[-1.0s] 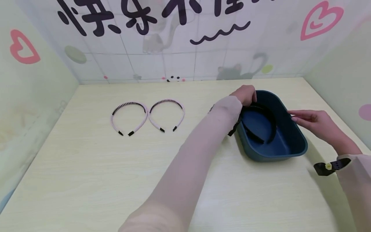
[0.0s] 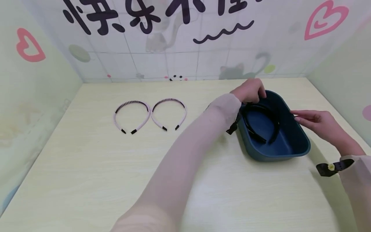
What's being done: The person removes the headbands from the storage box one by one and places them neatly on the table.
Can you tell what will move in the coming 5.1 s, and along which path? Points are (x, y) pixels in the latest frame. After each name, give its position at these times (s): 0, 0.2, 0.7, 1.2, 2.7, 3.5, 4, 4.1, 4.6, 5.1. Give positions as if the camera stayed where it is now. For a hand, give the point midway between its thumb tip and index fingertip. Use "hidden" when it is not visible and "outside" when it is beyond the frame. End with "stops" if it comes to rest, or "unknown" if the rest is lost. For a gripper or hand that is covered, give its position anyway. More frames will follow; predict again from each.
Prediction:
black ridged headband: (263, 119) (264, 116) (268, 109) (267, 102) (216, 98) (207, 109) (207, 110) stops
left hand: (254, 98) (256, 97) (258, 93) (255, 85) (202, 81) (194, 94) (194, 96) stops

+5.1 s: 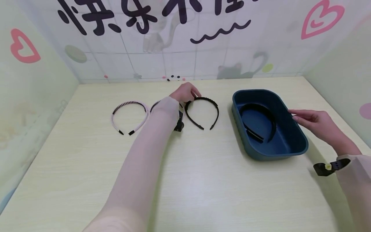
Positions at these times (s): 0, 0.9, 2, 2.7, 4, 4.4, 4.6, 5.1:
left hand: (189, 98) (196, 91) (229, 94) (246, 100) (254, 101) unknown

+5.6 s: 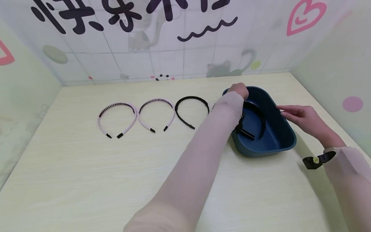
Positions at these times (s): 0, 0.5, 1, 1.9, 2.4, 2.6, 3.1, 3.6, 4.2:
black toothed headband: (249, 118) (250, 118) (251, 117) (251, 103) (246, 101) (244, 102) (236, 109) (222, 113) (197, 121)
left hand: (237, 97) (236, 95) (239, 91) (235, 78) (232, 82) (232, 79) (225, 84) (211, 91) (187, 99)

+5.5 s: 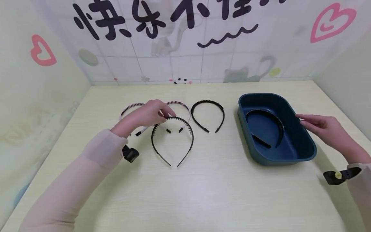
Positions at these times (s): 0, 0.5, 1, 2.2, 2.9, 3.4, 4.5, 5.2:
black toothed headband: (172, 139) (157, 143) (144, 148) (127, 159) stops
left hand: (164, 118) (149, 123) (136, 127) (120, 139) (121, 140) (121, 139) (153, 123) (199, 110)

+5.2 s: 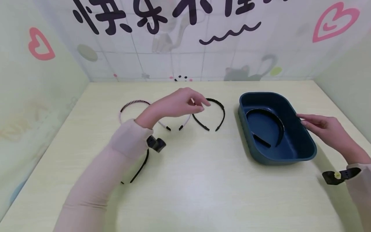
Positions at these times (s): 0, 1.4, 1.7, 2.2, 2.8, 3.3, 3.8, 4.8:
left hand: (200, 108) (271, 99) (271, 98) (265, 100) (264, 102) (259, 107) (253, 108) (256, 106)

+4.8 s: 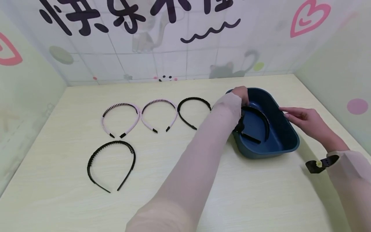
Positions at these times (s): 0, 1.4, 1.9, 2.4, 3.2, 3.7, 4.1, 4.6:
thin black toothed headband with shiny sides: (252, 122) (256, 115) (257, 108) (248, 104) (224, 104) (212, 114) (202, 121) (189, 130)
left hand: (240, 103) (241, 95) (246, 87) (236, 81) (212, 82) (201, 92) (191, 100) (179, 109)

